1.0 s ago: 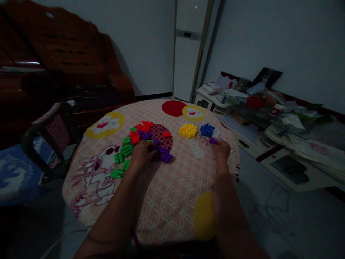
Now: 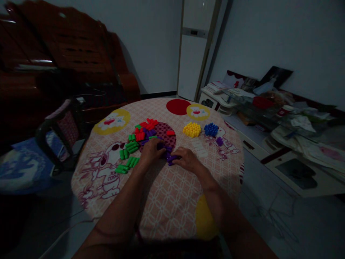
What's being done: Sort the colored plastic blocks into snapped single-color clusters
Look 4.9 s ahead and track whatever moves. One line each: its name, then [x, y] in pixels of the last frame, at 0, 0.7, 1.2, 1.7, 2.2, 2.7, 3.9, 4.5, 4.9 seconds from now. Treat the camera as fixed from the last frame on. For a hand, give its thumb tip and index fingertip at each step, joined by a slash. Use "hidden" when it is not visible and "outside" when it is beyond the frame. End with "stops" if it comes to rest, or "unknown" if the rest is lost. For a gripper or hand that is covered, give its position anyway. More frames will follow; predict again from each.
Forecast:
purple plastic block: [173, 158] [207, 150] [227, 146] [224, 143] [223, 143] [223, 144] hidden hidden hidden
purple plastic block: hidden hidden hidden hidden [169, 145] [175, 149] [218, 141] hidden hidden
purple plastic block: hidden hidden hidden hidden hidden hidden [168, 149] [169, 148] [179, 151]
left hand: [164, 149]/[164, 144] [165, 150]/[165, 145] [165, 150]/[165, 144] [166, 150]/[166, 145] [172, 149]/[171, 140] [180, 154]/[179, 147] [161, 143]/[163, 139] [170, 151]/[172, 148] [178, 152]/[181, 150]

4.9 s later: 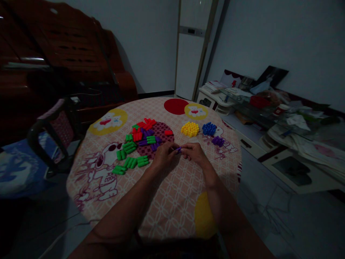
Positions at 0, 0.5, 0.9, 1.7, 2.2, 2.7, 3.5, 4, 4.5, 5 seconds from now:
purple plastic block: [177, 150] [210, 140] [220, 144] hidden hidden hidden hidden hidden hidden hidden
purple plastic block: hidden hidden hidden [157, 145] [177, 152] [200, 142] hidden hidden hidden hidden
green plastic block: [151, 140] [151, 140] [151, 140] [151, 140] [151, 140] [151, 140] [153, 138] [155, 145] [162, 152] [162, 152]
left hand: [177, 152]/[179, 149] [168, 148]/[170, 145] [163, 145]/[165, 143] [156, 148]/[157, 144] [175, 152]/[176, 150] [174, 151]/[176, 148] [159, 140]/[156, 132] [152, 139]/[153, 134] [147, 135]/[146, 128] [139, 133]/[142, 130]
right hand: [181, 150]/[180, 150] [211, 141]/[211, 141] [222, 146]/[221, 145] [194, 144]/[193, 146] [180, 149]/[179, 149] [202, 142]/[202, 143] [208, 140]/[206, 141] [205, 141]/[203, 142] [203, 142]/[201, 143] [202, 142]/[200, 144]

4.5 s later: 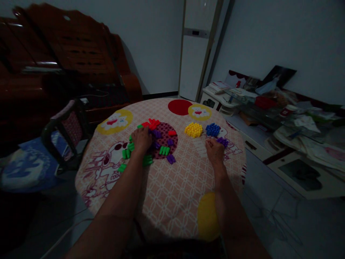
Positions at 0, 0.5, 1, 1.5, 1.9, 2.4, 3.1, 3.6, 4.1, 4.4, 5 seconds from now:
purple plastic block: hidden hidden [157, 143] [182, 142] [187, 144] [218, 137] [217, 139] hidden hidden hidden hidden
purple plastic block: [171, 142] [171, 142] [171, 142] [171, 142] [171, 142] [171, 142] [171, 142] [173, 142] [183, 145] [208, 143] [217, 143]
left hand: [151, 135]/[150, 128] [144, 133]/[147, 130] [158, 147]/[159, 144] [180, 143]/[175, 144] [187, 145]/[181, 147] [178, 141]/[176, 141] [163, 135]/[163, 135] [159, 137]/[160, 134] [168, 146]/[171, 141] [167, 144]/[171, 142] [166, 142]/[170, 139]
right hand: [207, 142]/[205, 143] [205, 143]/[203, 144] [202, 143]/[201, 145] [188, 146]/[186, 145] [190, 143]/[189, 143] [218, 134]/[216, 133] [217, 136]/[215, 138] [175, 143]/[173, 142] [183, 146]/[182, 144] [208, 142]/[207, 142] [217, 144]/[217, 144]

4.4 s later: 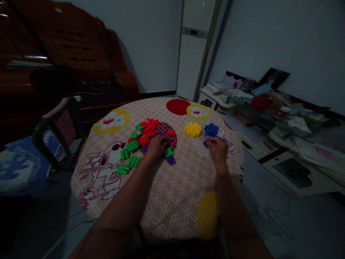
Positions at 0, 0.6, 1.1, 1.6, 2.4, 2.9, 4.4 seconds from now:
purple plastic block: [207, 143] [216, 143] hidden hidden hidden hidden hidden
purple plastic block: [165, 141] [165, 142] [183, 146] [223, 148] hidden hidden hidden
purple plastic block: [171, 160] [171, 160] [171, 160] [171, 160] [171, 160] [171, 159] [213, 141]
left hand: [166, 144]/[170, 142] [165, 142]/[169, 139] [182, 146]/[180, 144] [181, 147]/[181, 146] [161, 137]/[162, 135] [157, 140]/[159, 133] [158, 142]/[158, 137]
right hand: [207, 142]/[206, 142] [215, 144]/[215, 144] [183, 148]/[183, 146] [223, 147]/[221, 147] [221, 143]/[219, 144] [168, 163]/[172, 159] [213, 136]/[212, 137]

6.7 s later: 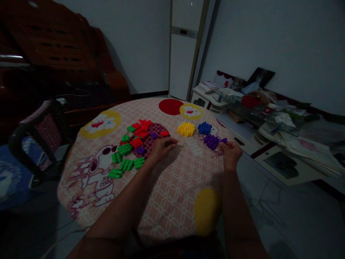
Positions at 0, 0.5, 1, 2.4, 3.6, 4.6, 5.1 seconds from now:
purple plastic block: [140, 150] [140, 150] [138, 149] [207, 143] hidden hidden hidden
purple plastic block: [154, 135] [154, 135] [154, 135] [154, 135] [154, 136] [180, 150] [217, 150]
left hand: [176, 146]/[177, 144] [171, 146]/[173, 144] [144, 146]/[143, 146] [181, 154]/[187, 149] [156, 139]/[156, 138] [167, 145]/[170, 145] [168, 146]/[171, 145]
right hand: [221, 142]/[223, 144] [219, 148]/[219, 147] [225, 147]/[222, 145] [206, 145]/[206, 145] [189, 152]/[189, 156] [180, 150]/[178, 151] [220, 147]/[220, 151]

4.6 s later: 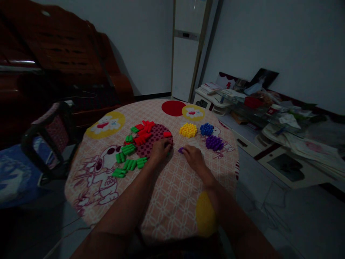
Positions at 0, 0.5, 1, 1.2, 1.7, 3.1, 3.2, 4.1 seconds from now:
purple plastic block: [182, 150] [219, 151] [217, 148] [217, 148] hidden hidden hidden hidden
red plastic block: [167, 134] [167, 134] [167, 134] [167, 134] [167, 134] [190, 143] [195, 141] [196, 144]
left hand: [170, 146]/[172, 145] [170, 147]/[173, 146] [170, 147]/[173, 146] [170, 147]/[173, 146] [169, 147]/[173, 146] [183, 145]/[185, 142] [175, 142]/[179, 137] [143, 134]/[143, 134]
right hand: [183, 150]/[181, 152] [223, 148]/[222, 152] [217, 150]/[219, 151] [216, 150]/[218, 150] [205, 142]/[204, 146] [190, 143]/[191, 146] [195, 142]/[197, 145] [201, 140]/[199, 146]

